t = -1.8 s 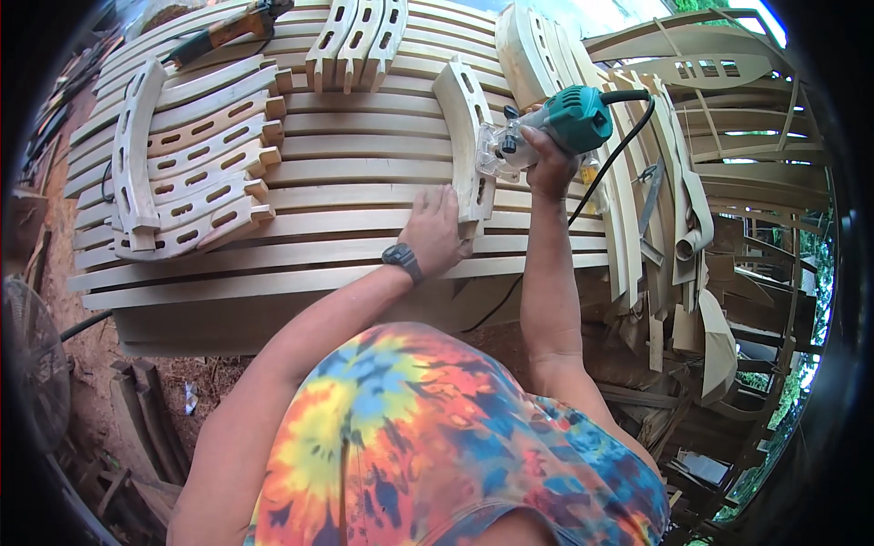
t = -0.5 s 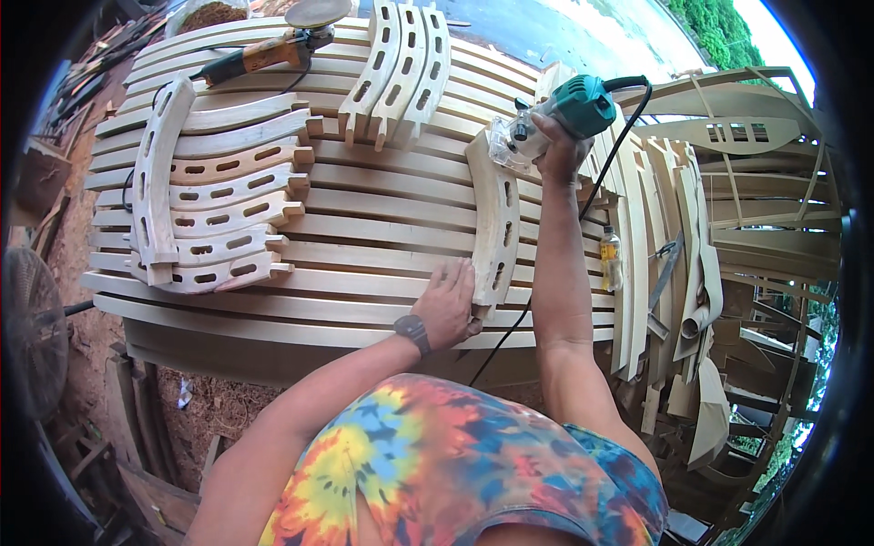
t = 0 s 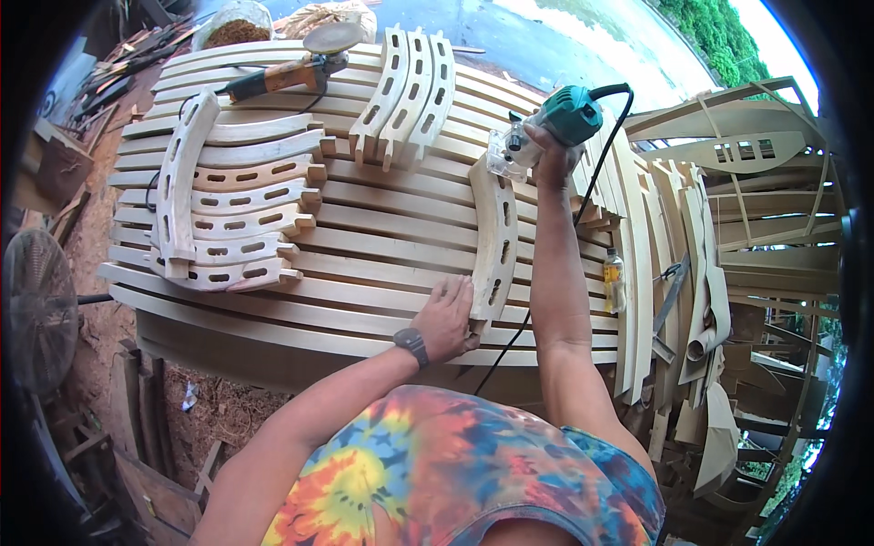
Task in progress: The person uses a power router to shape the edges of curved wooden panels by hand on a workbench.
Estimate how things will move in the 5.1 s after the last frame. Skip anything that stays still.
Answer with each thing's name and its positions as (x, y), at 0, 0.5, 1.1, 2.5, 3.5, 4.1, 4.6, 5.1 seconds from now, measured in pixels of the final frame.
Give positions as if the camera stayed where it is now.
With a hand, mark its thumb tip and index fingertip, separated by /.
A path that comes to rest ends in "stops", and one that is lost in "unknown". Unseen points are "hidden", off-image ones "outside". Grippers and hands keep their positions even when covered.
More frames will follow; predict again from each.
teal corded trim router: (553, 126) (639, 241) (654, 379) (641, 412) (608, 336) (579, 302) stops
curved slotted wooden panel: (496, 242) (502, 224) (479, 105) (461, 112) stops
curved slotted wooden panel: (559, 147) (559, 147) (559, 147) (486, 231) (499, 236) stops
left hand: (475, 331)/(467, 280) (520, 310)/(500, 240) (460, 157)/(462, 119) (488, 278)/(467, 298) (484, 311)/(467, 258) (487, 308)/(472, 260) stops
right hand: (532, 125)/(544, 113) (611, 230)/(644, 218) (641, 372)/(672, 359) (618, 414)/(663, 387) (576, 329)/(615, 309) (538, 303)/(563, 286) (545, 304)/(576, 275) (548, 298)/(582, 267)

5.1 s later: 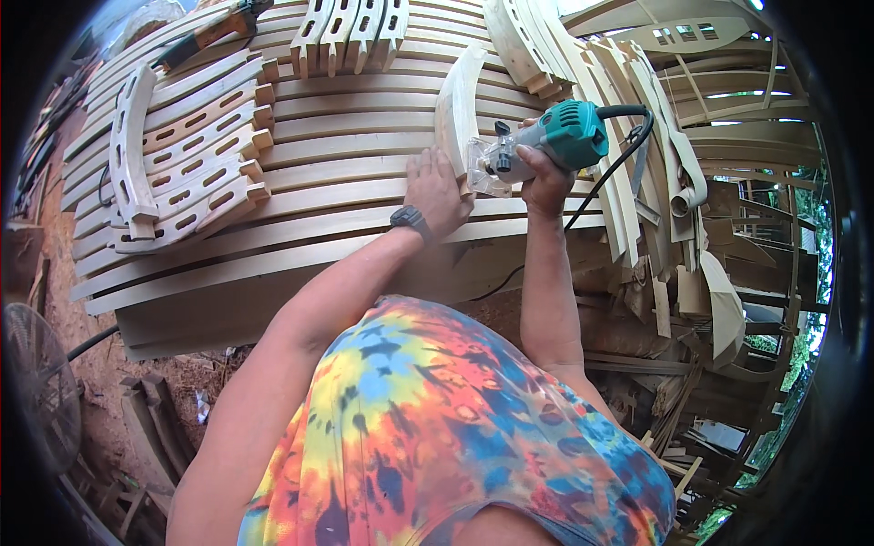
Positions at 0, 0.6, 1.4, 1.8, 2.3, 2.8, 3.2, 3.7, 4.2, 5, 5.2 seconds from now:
teal corded trim router: (553, 141) (545, 123) (535, 82) (532, 57) (535, 39) (570, 48) (674, 184) (681, 260) (617, 207) (564, 157) (563, 158)
curved slotted wooden panel: (457, 116) (459, 116) (455, 117) (456, 116) (457, 118) (459, 111) (476, 115) (468, 120) (484, 111) (473, 109) (473, 109)
left hand: (467, 189)/(437, 144) (470, 183)/(440, 145) (473, 186)/(441, 149) (472, 193)/(442, 152) (469, 201)/(441, 154) (472, 199)/(434, 141) (487, 122)/(481, 101) (474, 126)/(485, 133) (487, 221)/(468, 138) (479, 194)/(458, 154) (481, 196)/(460, 157)
right hand: (522, 148)/(546, 115) (510, 133)/(530, 105) (505, 83)/(523, 62) (503, 55)/(521, 41) (510, 32)/(524, 26) (541, 36)/(559, 35) (652, 167)/(683, 162) (665, 248)/(688, 233) (590, 200)/(614, 182) (528, 162)/(553, 138) (530, 160)/(548, 143)

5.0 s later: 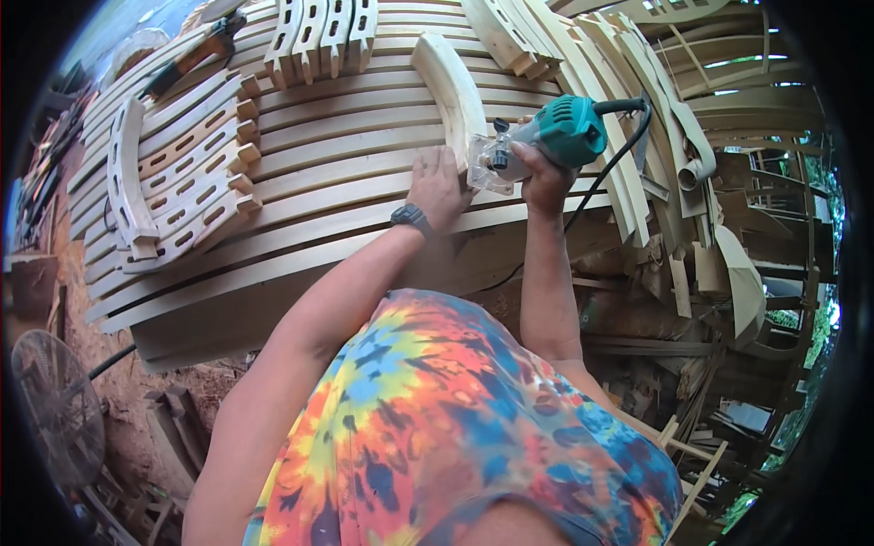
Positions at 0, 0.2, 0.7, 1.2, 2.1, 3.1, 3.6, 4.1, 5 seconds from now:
teal corded trim router: (552, 136) (550, 138) (549, 129) (544, 99) (513, 36) outside (609, 79) (653, 188) (675, 242)
curved slotted wooden panel: (456, 98) (457, 99) (455, 99) (453, 104) (457, 113) (458, 114) (437, 103) (430, 106) (469, 115)
left hand: (474, 185)/(448, 146) (476, 186)/(451, 149) (476, 184)/(449, 148) (470, 184)/(447, 150) (469, 194)/(446, 157) (469, 195)/(446, 158) (431, 173)/(418, 134) (405, 179)/(432, 180) (476, 115)/(485, 119)
right hand: (514, 146)/(538, 118) (515, 144)/(533, 124) (515, 137)/(537, 107) (513, 108)/(530, 82) (484, 44)/(493, 32) (455, 1)/outside (580, 74)/(607, 56) (633, 182)/(659, 166) (659, 234)/(683, 217)

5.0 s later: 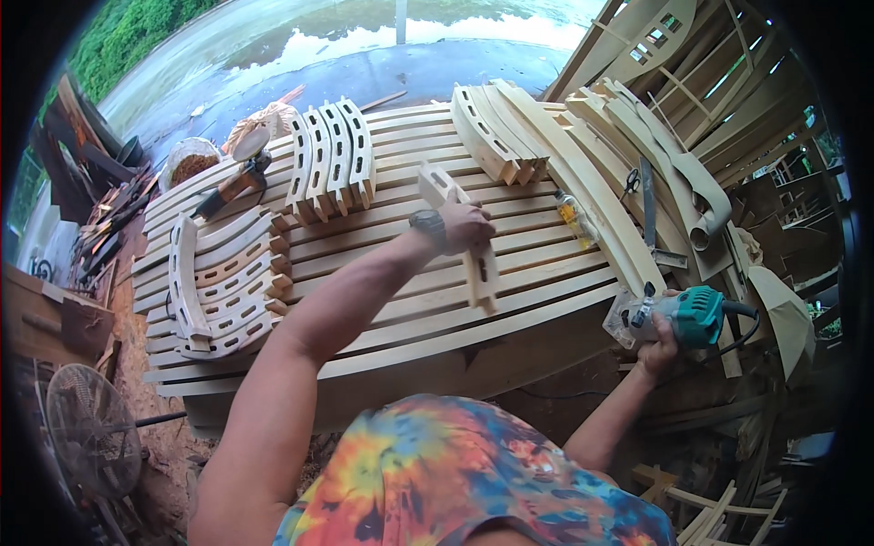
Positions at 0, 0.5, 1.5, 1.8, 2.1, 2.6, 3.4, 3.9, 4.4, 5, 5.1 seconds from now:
teal corded trim router: (677, 317) (650, 308) (530, 239) (523, 238) (522, 237) (521, 234) (516, 205) (503, 174) (488, 147) (455, 119) (456, 116)
curved slotted wooden panel: (466, 235) (448, 222) (444, 215) (445, 212) (445, 216) (445, 214) (445, 217) (445, 218) (446, 222) stops
left hand: (471, 233)/(480, 235) (448, 247)/(479, 219) (469, 291)/(440, 259) (469, 291)/(442, 259) (471, 289)/(445, 260) (473, 292)/(446, 261) (471, 300)/(444, 266) (469, 303)/(445, 268) (469, 306)/(446, 269) stops
right hand: (657, 314)/(684, 287) (626, 310)/(653, 277) (495, 256)/(514, 228) (495, 254)/(513, 220) (494, 252)/(512, 215) (494, 247)/(510, 212) (490, 219)/(502, 187) (481, 188)/(489, 163) (465, 161)/(472, 140) (437, 130)/(442, 120) (437, 130)/(443, 115)

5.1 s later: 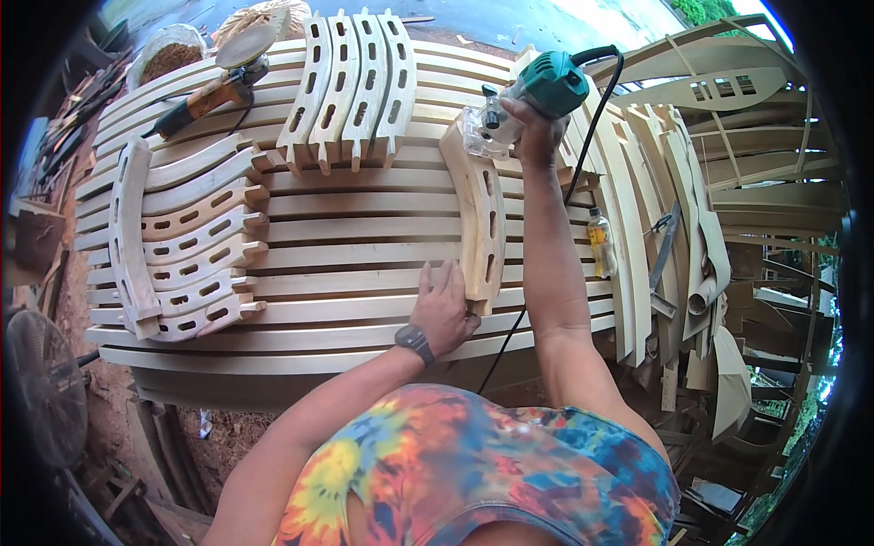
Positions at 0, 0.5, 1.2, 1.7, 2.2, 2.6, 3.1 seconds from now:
teal corded trim router: (538, 94) (528, 80) (644, 228) (656, 314) (654, 328) (654, 342) (650, 361)
curved slotted wooden panel: (479, 216) (479, 218) (487, 212) (440, 202) (413, 91) stops
curved slotted wooden panel: (538, 115) (538, 115) (538, 115) (538, 115) (538, 115) (537, 111) (503, 165)
left hand: (473, 313)/(457, 262) (474, 311)/(457, 264) (459, 291)/(458, 249) (418, 273)/(405, 255) (415, 148)/(383, 174) (550, 138)/(527, 148) (506, 201)/(493, 204)
right hand: (508, 100)/(521, 84) (500, 87)/(512, 71) (612, 224)/(648, 197) (641, 312)/(669, 291) (637, 334)/(664, 304) (637, 345)/(666, 321) (633, 366)/(666, 341)

